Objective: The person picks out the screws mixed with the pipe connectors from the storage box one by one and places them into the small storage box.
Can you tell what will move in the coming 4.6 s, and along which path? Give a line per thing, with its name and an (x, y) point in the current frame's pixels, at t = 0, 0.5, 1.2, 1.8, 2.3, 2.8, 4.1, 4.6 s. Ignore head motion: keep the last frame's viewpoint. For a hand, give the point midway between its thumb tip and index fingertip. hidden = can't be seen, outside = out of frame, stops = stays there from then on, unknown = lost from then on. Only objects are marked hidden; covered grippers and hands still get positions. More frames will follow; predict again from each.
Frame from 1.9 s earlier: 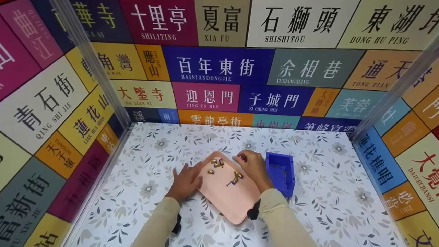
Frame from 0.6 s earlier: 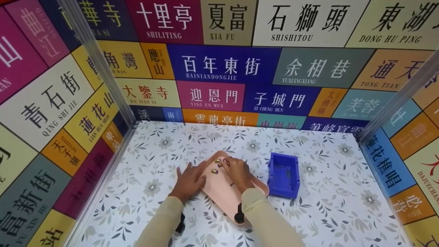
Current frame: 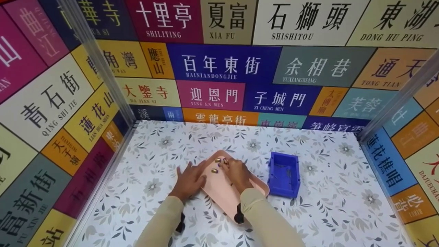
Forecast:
thin dark screw: (223, 163) (222, 164) (225, 164) (227, 163) (234, 159) (250, 157) (286, 158) hidden
right hand: (228, 161) (229, 163) (231, 164) (232, 161) (240, 156) (255, 153) (291, 155) (292, 159)

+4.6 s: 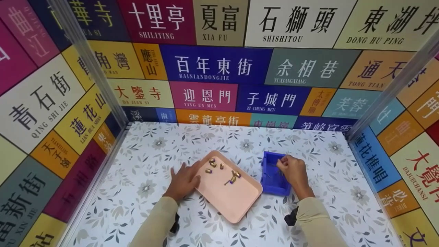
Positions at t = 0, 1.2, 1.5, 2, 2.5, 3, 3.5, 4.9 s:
right hand: (284, 158) (248, 156) (237, 161) (232, 165) (231, 164) (234, 166) (236, 166) (238, 174)

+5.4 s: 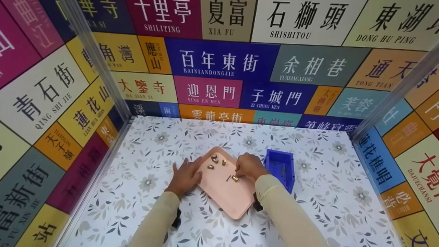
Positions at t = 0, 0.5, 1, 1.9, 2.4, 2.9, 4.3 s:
thin dark screw: hidden hidden hidden (236, 170) (238, 171) (243, 162) (283, 168)
right hand: (241, 170) (243, 169) (242, 168) (241, 167) (243, 166) (248, 159) (286, 157)

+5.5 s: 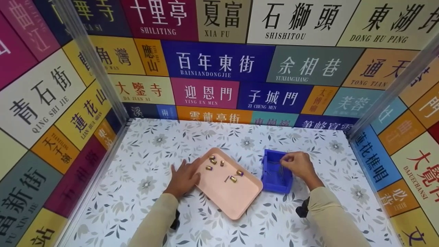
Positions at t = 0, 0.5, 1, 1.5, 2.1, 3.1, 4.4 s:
right hand: (285, 158) (263, 160) (238, 163) (233, 163) (230, 166) (231, 173) (230, 176)

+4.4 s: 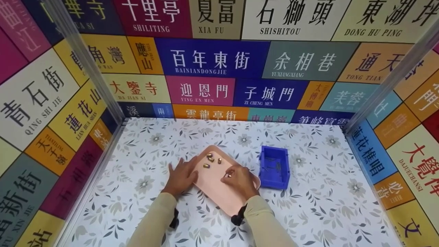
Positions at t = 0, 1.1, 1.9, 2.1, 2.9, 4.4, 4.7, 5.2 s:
thin dark screw: (225, 176) (228, 170) (251, 156) (259, 153) (272, 155) hidden hidden hidden
right hand: (228, 173) (231, 167) (254, 154) (262, 153) (275, 152) (256, 157) (249, 159) (242, 163)

